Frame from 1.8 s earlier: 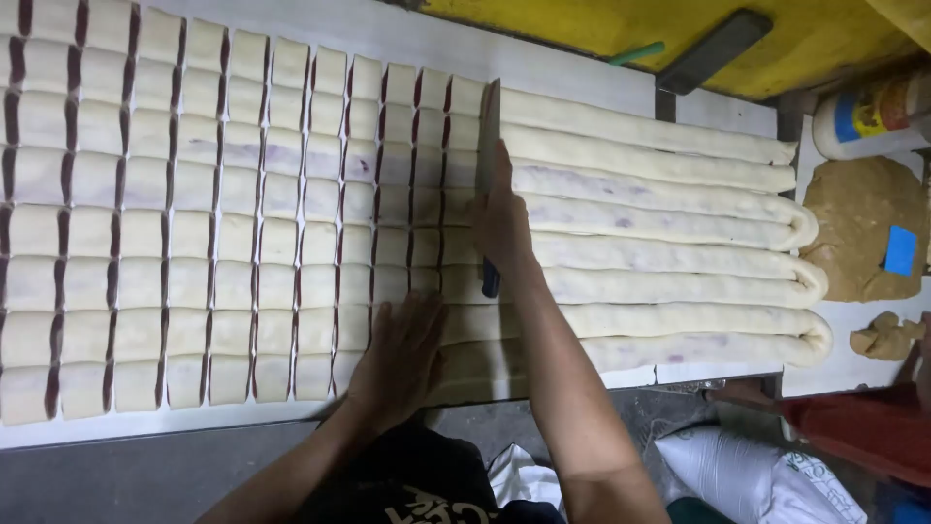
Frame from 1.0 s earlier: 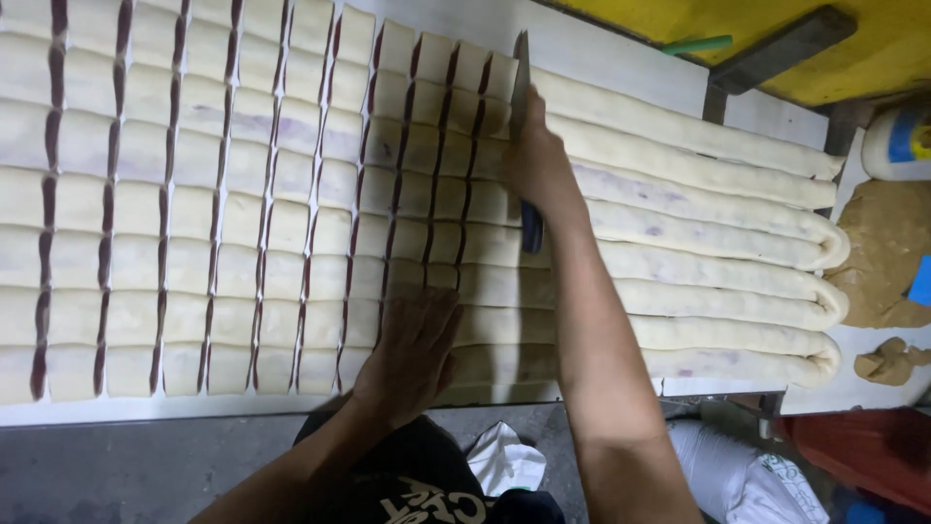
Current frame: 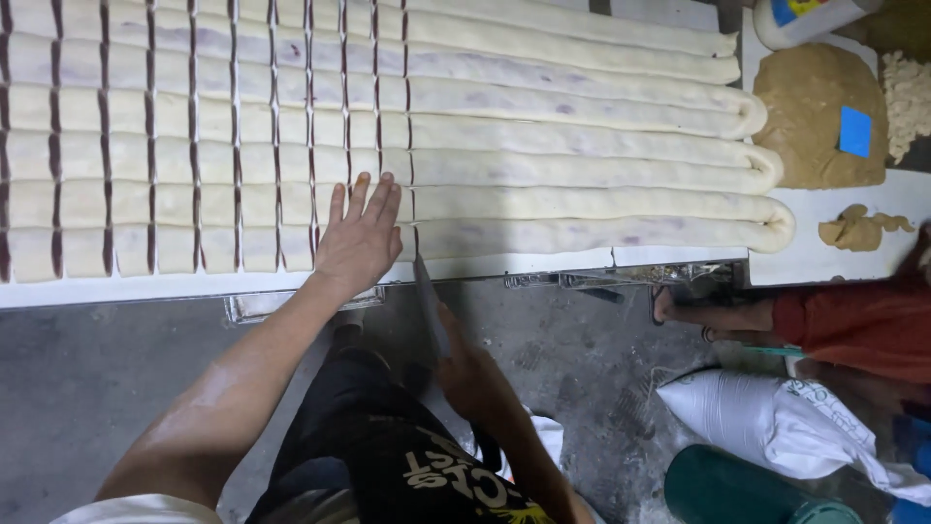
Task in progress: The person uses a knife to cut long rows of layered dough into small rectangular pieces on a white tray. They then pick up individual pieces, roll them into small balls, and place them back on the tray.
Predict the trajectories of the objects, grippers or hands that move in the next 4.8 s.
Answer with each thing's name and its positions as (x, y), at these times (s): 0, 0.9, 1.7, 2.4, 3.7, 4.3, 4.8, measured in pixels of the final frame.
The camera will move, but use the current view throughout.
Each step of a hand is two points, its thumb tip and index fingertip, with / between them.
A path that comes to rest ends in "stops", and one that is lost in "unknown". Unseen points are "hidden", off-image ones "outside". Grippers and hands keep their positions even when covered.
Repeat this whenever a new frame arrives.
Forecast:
knife with blue handle: (441, 338) (433, 25) (436, 155) (494, 354) (461, 14) (470, 155) (507, 333)
left hand: (398, 228)/(397, 190) (421, 211)/(414, 163) (420, 221)/(417, 171) (427, 237)/(426, 198) (450, 222)/(445, 174) (449, 228)/(444, 184) (446, 230)/(441, 191)
right hand: (444, 364)/(429, 306) (439, 56)/outside (435, 173)/(439, 125) (500, 386)/(495, 314) (455, 34)/outside (468, 181)/(468, 125) (513, 349)/(500, 298)

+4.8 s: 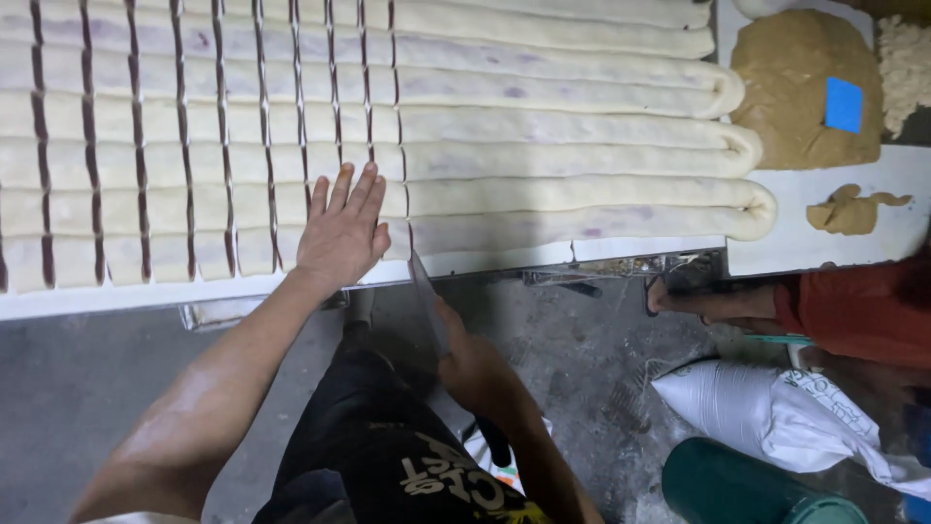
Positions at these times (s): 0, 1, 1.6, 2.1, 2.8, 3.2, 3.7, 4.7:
knife with blue handle: (441, 338) (415, 10) (425, 127) (450, 262) (481, 124) (452, 16) outside (478, 270)
left hand: (384, 227)/(379, 184) (412, 204)/(393, 150) (411, 224)/(402, 169) (424, 225)/(418, 182) (429, 221)/(420, 177) (436, 225)/(416, 172) (441, 222)/(419, 174) (446, 230)/(444, 199)
right hand: (446, 355)/(435, 299) (418, 33)/outside (423, 148)/(425, 102) (452, 285)/(451, 233) (482, 147)/(487, 90) (455, 42)/outside (442, 24)/outside (475, 296)/(475, 244)

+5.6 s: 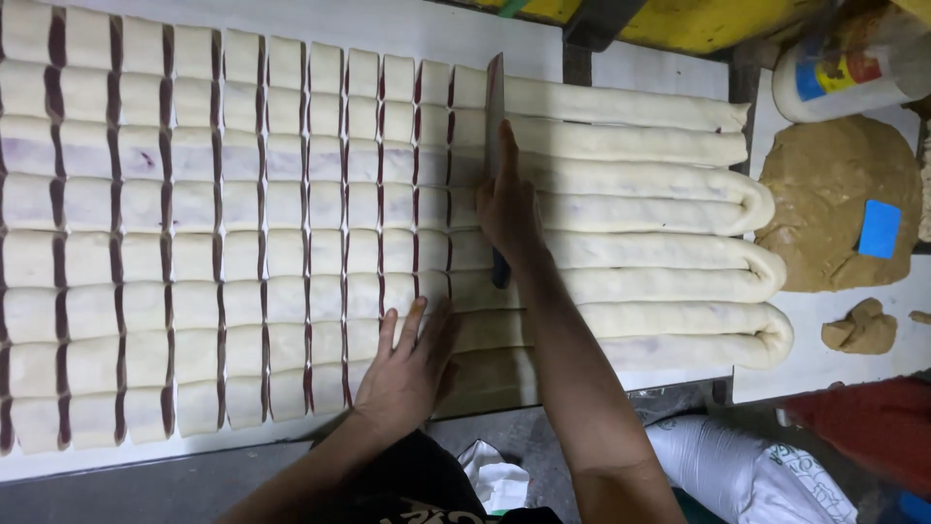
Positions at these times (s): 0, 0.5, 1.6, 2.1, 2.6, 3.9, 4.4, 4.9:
knife with blue handle: (492, 154) (490, 123) outside (540, 237) (516, 156) (539, 505) (553, 223) (542, 152)
left hand: (459, 370)/(461, 319) (460, 370)/(459, 319) (452, 374)/(454, 327) (457, 368)/(462, 323) (482, 369)/(454, 318) (481, 364)/(477, 342) (507, 371)/(512, 336) (512, 363)/(510, 327)
right hand: (491, 179)/(507, 122) (489, 140)/(494, 82) outside/(547, 497) (535, 266)/(553, 204) (508, 179)/(531, 119) outside/(537, 469) (553, 246)/(568, 192) (534, 180)/(559, 116)

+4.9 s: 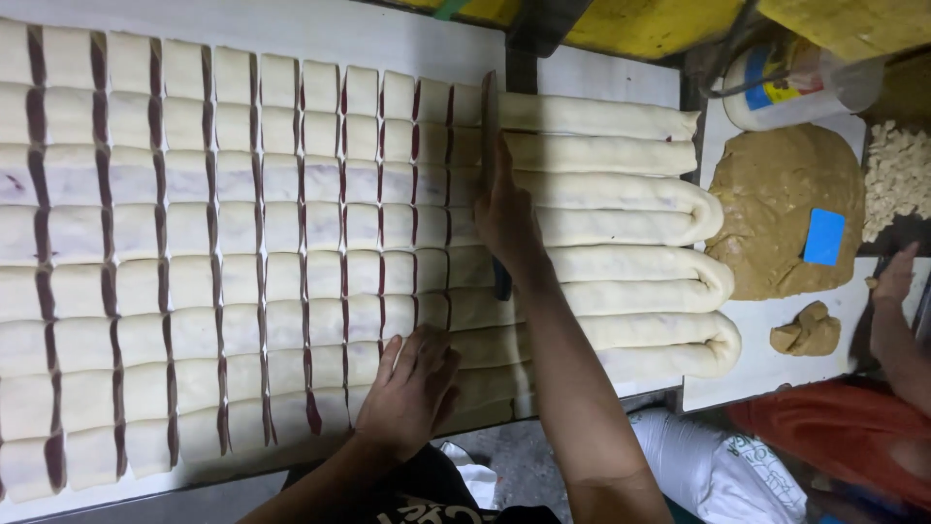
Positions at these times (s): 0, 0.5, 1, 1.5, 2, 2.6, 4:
knife with blue handle: (489, 169) (488, 232) (493, 391) (585, 508) (524, 204) (520, 158) (573, 293)
left hand: (459, 393)/(457, 353) (457, 393)/(454, 355) (468, 398)/(463, 369) (457, 388)/(450, 361) (462, 390)/(459, 366) (464, 389)/(462, 364) (520, 398)/(520, 366)
right hand: (482, 197)/(505, 132) (488, 262)/(491, 195) (495, 422)/(500, 361) outside/(586, 479) (524, 230)/(538, 173) (516, 179)/(527, 118) (566, 321)/(581, 261)

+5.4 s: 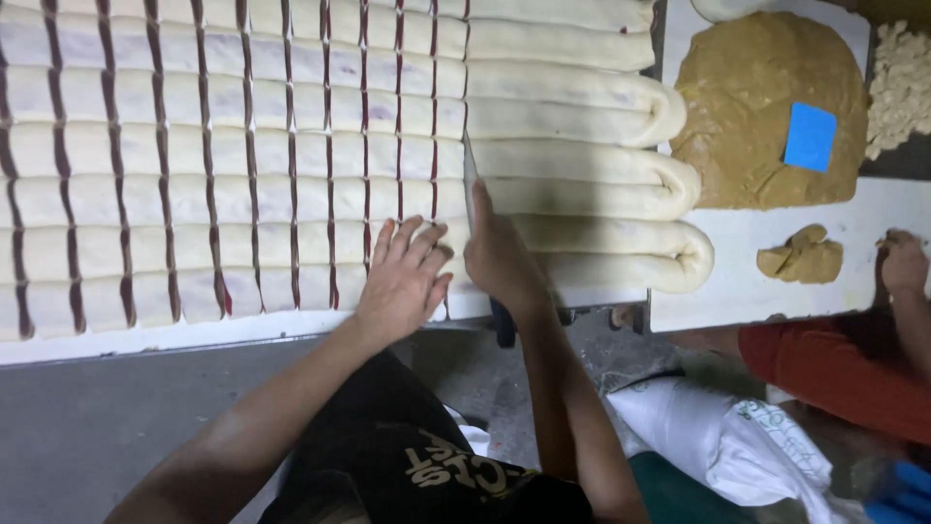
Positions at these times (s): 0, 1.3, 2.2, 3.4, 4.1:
knife with blue handle: (473, 218) (510, 42) (507, 186) (548, 84) (534, 32)
left hand: (450, 277)/(447, 255) (446, 270)/(445, 249) (453, 265)/(452, 244) (510, 274)/(505, 244) (504, 266)/(502, 244)
right hand: (471, 240)/(473, 187) (511, 70)/(525, 8) (507, 208)/(511, 156) (547, 106)/(564, 49) (536, 52)/outside

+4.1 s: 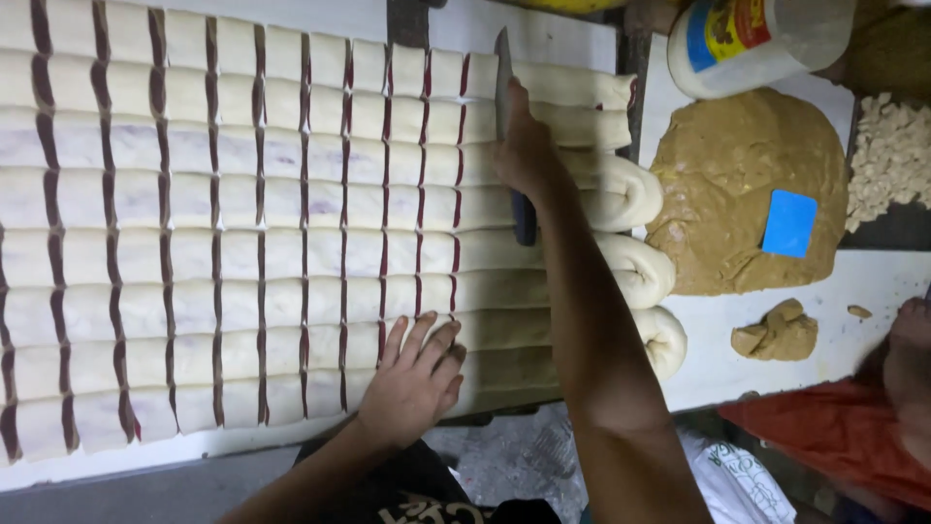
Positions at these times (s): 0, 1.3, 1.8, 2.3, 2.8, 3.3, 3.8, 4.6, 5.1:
knife with blue handle: (503, 122) (560, 274) (537, 141) (535, 196) (534, 341) (599, 442) (567, 150) (558, 251) (556, 350)
left hand: (462, 377)/(462, 351) (462, 373)/(461, 352) (460, 373)/(461, 348) (462, 365)/(460, 349) (494, 385)/(490, 357) (506, 383)/(501, 360) (522, 372)/(519, 335) (515, 368)/(516, 335) (526, 371)/(518, 344)
right hand: (504, 145)/(515, 79) (560, 302)/(582, 241) (534, 163)/(554, 105) (524, 219)/(534, 157) (528, 369)/(537, 305) (598, 471)/(618, 404) (567, 175)/(588, 118) (556, 273)/(563, 213) (553, 379)/(561, 318)

